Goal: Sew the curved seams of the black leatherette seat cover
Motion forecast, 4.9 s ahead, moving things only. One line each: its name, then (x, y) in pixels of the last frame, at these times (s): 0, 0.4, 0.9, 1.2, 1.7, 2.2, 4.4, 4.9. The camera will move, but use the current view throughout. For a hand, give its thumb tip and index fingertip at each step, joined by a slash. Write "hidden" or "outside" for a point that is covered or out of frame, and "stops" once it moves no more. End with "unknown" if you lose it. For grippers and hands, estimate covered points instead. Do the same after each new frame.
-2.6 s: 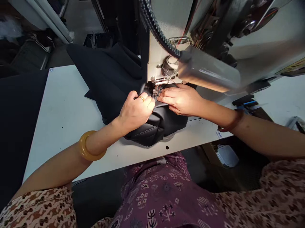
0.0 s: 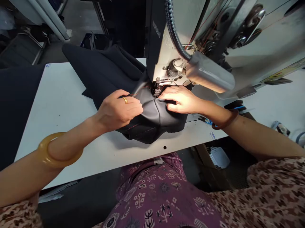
black leatherette seat cover: (125, 82) (123, 81) (125, 82) (128, 82) (127, 84) (126, 83) (134, 93) (132, 91)
left hand: (135, 105)/(139, 112) (143, 110)/(152, 104) (152, 111)/(151, 106) (151, 109)/(155, 104) (155, 111)/(156, 102) (155, 110)/(155, 101) (165, 121)/(157, 113) (166, 118)/(157, 113)
right hand: (166, 105)/(157, 101) (163, 104)/(158, 108) (163, 107)/(160, 104) (163, 104)/(159, 101) (163, 105)/(161, 104) (164, 103)/(160, 102) unknown

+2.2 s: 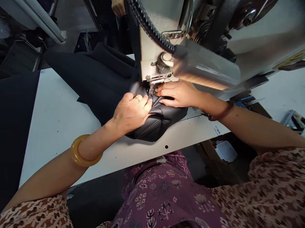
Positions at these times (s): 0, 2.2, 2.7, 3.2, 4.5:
black leatherette seat cover: (117, 84) (126, 94) (124, 93) (124, 91) (124, 87)
left hand: (151, 111)/(151, 101) (163, 122)/(154, 113) (163, 119)/(153, 113) (163, 114)/(153, 110) (145, 130)/(153, 109)

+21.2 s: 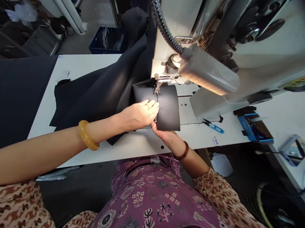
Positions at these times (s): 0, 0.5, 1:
black leatherette seat cover: (117, 85) (115, 85) (112, 80)
left hand: (153, 114)/(156, 110) (145, 101)/(154, 104) (147, 91)/(152, 95)

